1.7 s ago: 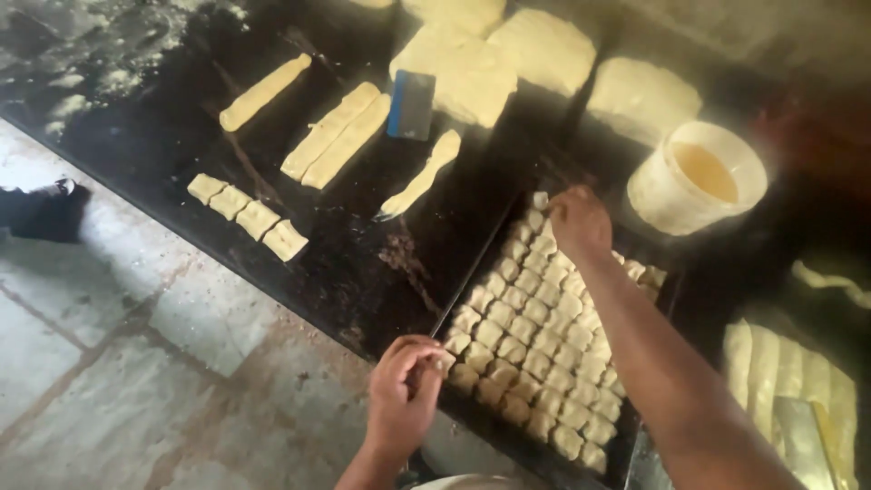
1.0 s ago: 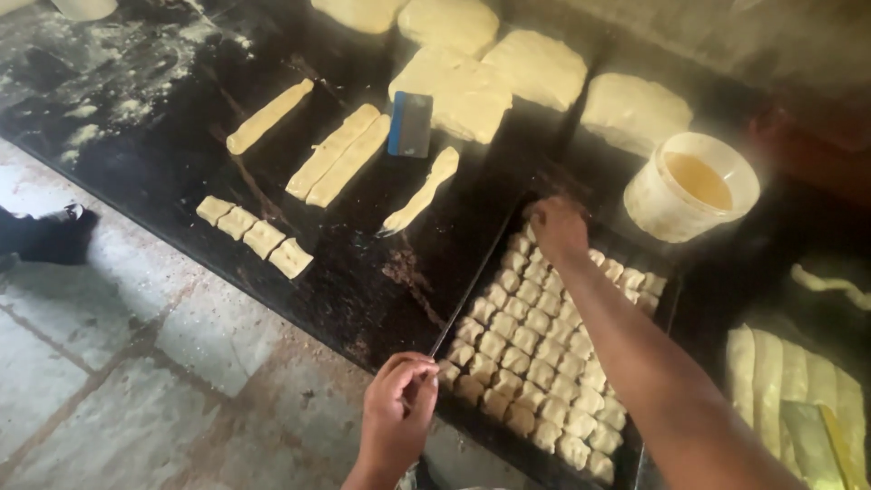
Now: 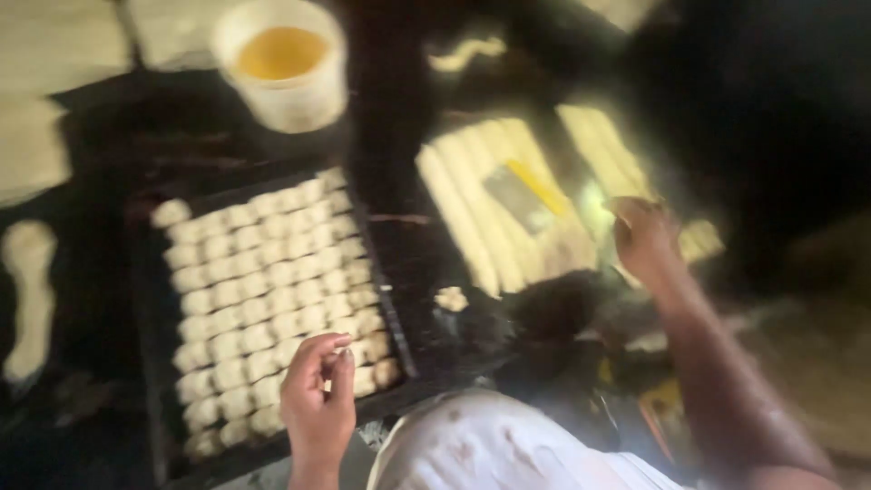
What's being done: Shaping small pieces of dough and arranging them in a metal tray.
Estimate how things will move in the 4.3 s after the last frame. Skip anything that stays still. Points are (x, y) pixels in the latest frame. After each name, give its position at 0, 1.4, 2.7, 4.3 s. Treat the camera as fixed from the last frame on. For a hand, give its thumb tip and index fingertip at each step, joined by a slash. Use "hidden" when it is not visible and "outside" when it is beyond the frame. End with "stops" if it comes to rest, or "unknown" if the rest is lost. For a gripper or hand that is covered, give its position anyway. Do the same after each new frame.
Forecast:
small dough piece: (619, 210) (418, 298) (439, 297) (147, 226)
left hand: (349, 354)/(348, 339) (431, 314)/(431, 302) (435, 302)/(446, 284) (223, 438)/(204, 425)
right hand: (619, 225)/(609, 204) (431, 284)/(435, 268) (460, 336)/(450, 307) (219, 205)/(205, 186)

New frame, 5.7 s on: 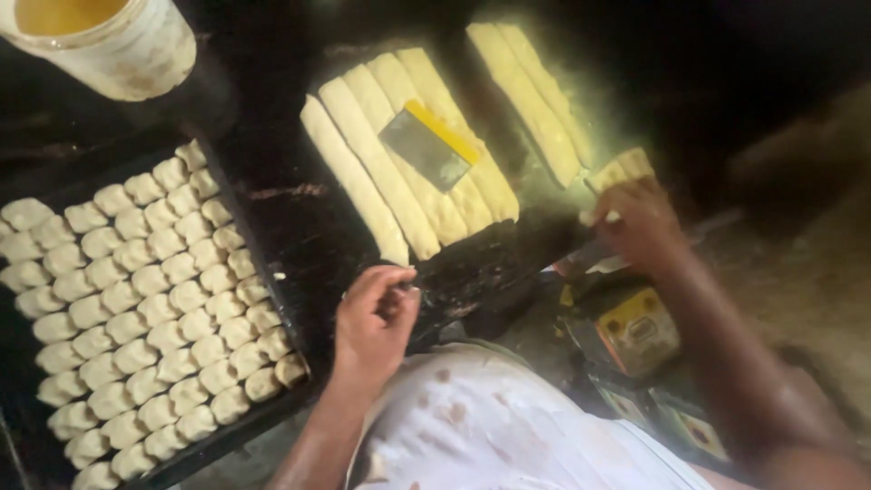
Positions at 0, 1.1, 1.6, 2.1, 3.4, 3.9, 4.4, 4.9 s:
small dough piece: (593, 214) (400, 281) (381, 272) (401, 286) (317, 308) (262, 310) (270, 304) (328, 300)
thin dough rope: outside outside outside outside outside outside (259, 271) (266, 288)
left hand: (414, 291)/(410, 274) (407, 287)/(400, 267) (399, 284)/(404, 273) (394, 291)/(386, 286) (341, 301)/(331, 278) (293, 297)/(293, 278) (309, 287)/(294, 274) (347, 284)/(350, 277)
right hand: (596, 221)/(593, 213) (518, 314)/(505, 304) (397, 269)/(396, 257) (425, 270)/(419, 260) (370, 35)/(363, 26) outside (374, 302)/(361, 303) (421, 332)/(416, 328)

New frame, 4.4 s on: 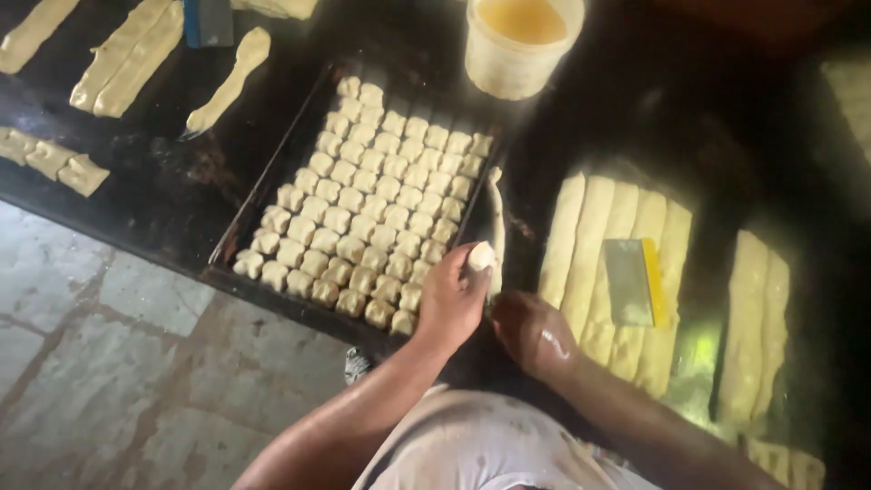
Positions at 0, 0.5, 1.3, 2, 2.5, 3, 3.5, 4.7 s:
small dough piece: (480, 256) (492, 287) (518, 314) (480, 306) (444, 72) (419, 109) (389, 110) (389, 110)
small dough piece: (769, 461) (769, 461) (769, 461) (769, 461) (769, 461) (769, 461) (769, 461) (533, 340)
thin dough rope: (497, 231) (449, 253) stops
left hand: (491, 270)/(486, 252) (497, 292)/(502, 289) (507, 313)/(520, 311) (355, 262)/(357, 234) (317, 277)/(310, 256) (322, 276)/(317, 268) (371, 286)/(375, 273) (519, 338)/(516, 323)
right hand: (502, 320)/(495, 312) (522, 373)/(516, 367) (518, 302)/(515, 290) (490, 316)/(492, 289) (457, 81)/(468, 55) (431, 110)/(428, 105) (652, 321)/(655, 304) (543, 344)/(545, 327)

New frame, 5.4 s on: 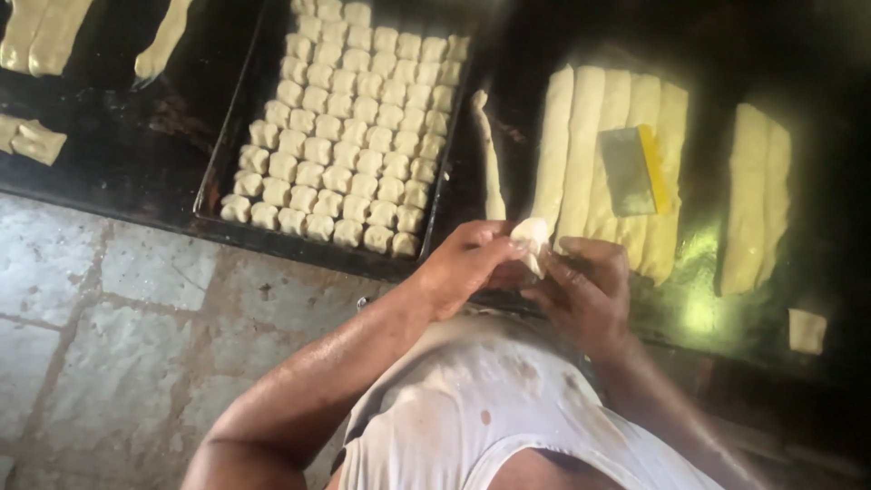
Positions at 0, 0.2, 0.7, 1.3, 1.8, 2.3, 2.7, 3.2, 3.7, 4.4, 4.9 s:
small dough piece: (531, 238) (514, 224) (493, 222) (498, 237) (490, 241) outside (377, 20) stops
small dough piece: (807, 331) (807, 331) (807, 331) (807, 331) (807, 331) (807, 331) (804, 333) (802, 336) (584, 270) (563, 254) (530, 255)
left hand: (525, 245)/(537, 245) (521, 238)/(521, 230) (491, 221)/(501, 216) (494, 240)/(498, 220) (386, 205)/(384, 169) (329, 219)/(326, 193) (348, 214)/(344, 190) (473, 224)/(486, 205) (569, 294)/(569, 281) (546, 256)/(543, 244) (518, 251)/(535, 244)
right hand: (532, 278)/(545, 253) (536, 268)/(531, 261) (530, 282)/(533, 227) (512, 237)/(504, 216) (502, 250)/(497, 218) outside (500, 146)/(490, 129) (793, 345)/(803, 333) (588, 284)/(589, 258) (562, 243)/(562, 230) (535, 274)/(547, 256)

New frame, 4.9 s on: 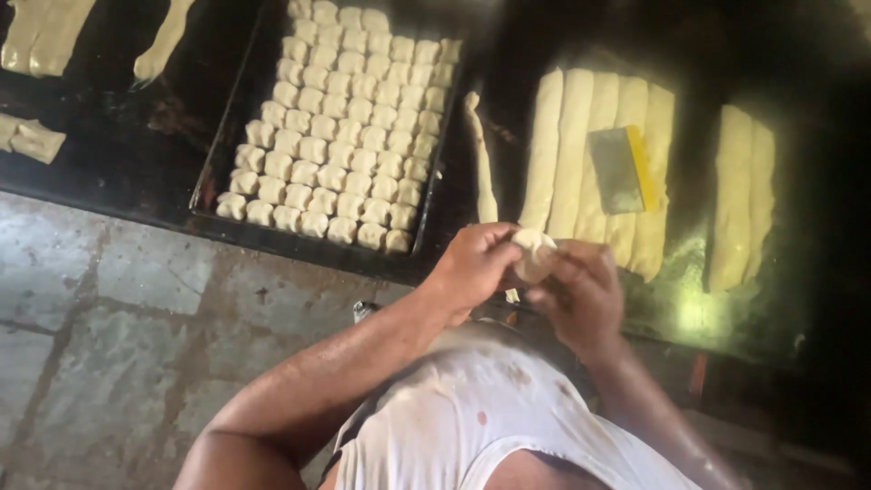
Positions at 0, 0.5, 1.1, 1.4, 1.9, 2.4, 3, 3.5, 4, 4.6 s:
small dough piece: (533, 252) (471, 198) (457, 203) (453, 216) outside hidden hidden (385, 13) stops
yellow-handled dough scraper: (622, 170) (622, 170) (622, 170) (622, 170) (622, 170) (622, 170) (622, 170) (602, 151) (634, 154) (558, 80)
long flat dough strip: (656, 181) (656, 181) (656, 181) (656, 181) (656, 181) (656, 181) (656, 181) (656, 181) (656, 181) (637, 174)
left hand: (521, 250)/(538, 244) (482, 210)/(480, 188) (474, 205)/(482, 190) (469, 224)/(470, 222) (381, 209)/(381, 183) (396, 206)/(394, 205) (464, 243)/(463, 238) (474, 259)/(474, 217) (477, 255)/(483, 230) (506, 241)/(506, 223)
right hand: (538, 273)/(550, 255) (514, 279)/(508, 271) (503, 226)/(499, 217) (478, 211)/(463, 181) (486, 42)/(486, 18) (558, 130)/(554, 121) (516, 315)/(514, 309) (587, 129)/(585, 112) (569, 141)/(585, 127) (599, 77)/(597, 69)

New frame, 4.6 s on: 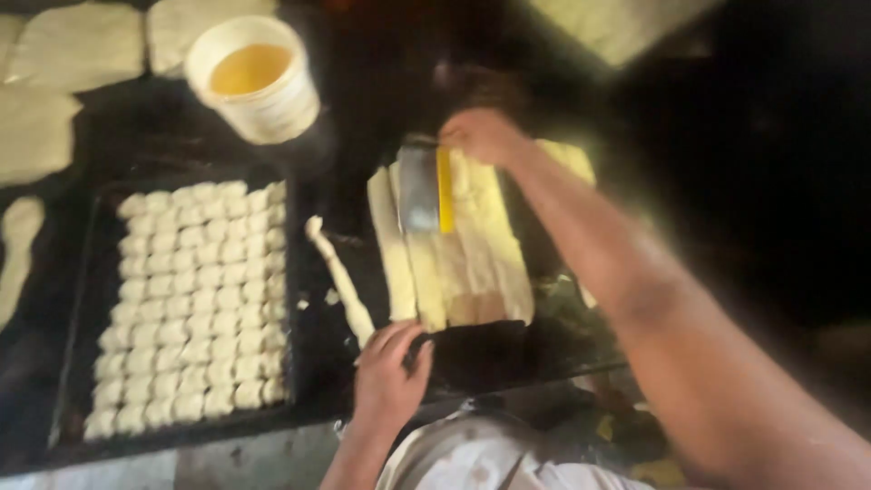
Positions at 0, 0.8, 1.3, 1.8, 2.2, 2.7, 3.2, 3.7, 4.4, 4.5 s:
yellow-handled dough scraper: (426, 189) (426, 189) (426, 189) (426, 189) (426, 189) (426, 189) (426, 189) (488, 196) (535, 357) (550, 348)
long flat dough strip: (501, 238) (600, 353) (520, 330) (555, 326) (573, 321) (556, 328) stops
left hand: (425, 348)/(417, 331) (457, 367)/(468, 352) (460, 370)/(459, 332) (481, 362)/(485, 339) (481, 355)/(476, 335) (446, 382)/(444, 359) (383, 404)/(379, 385) (416, 412)/(412, 386) (450, 395)/(438, 358) (447, 390)/(436, 357)
right hand: (444, 153)/(441, 146) (747, 343)/(743, 334) (595, 315)/(600, 286) (572, 341)/(576, 303) (547, 364)/(550, 322) (505, 389)/(504, 340) (485, 268)/(494, 256) (501, 194)/(523, 168) (537, 346)/(551, 315) (563, 333)/(573, 307)

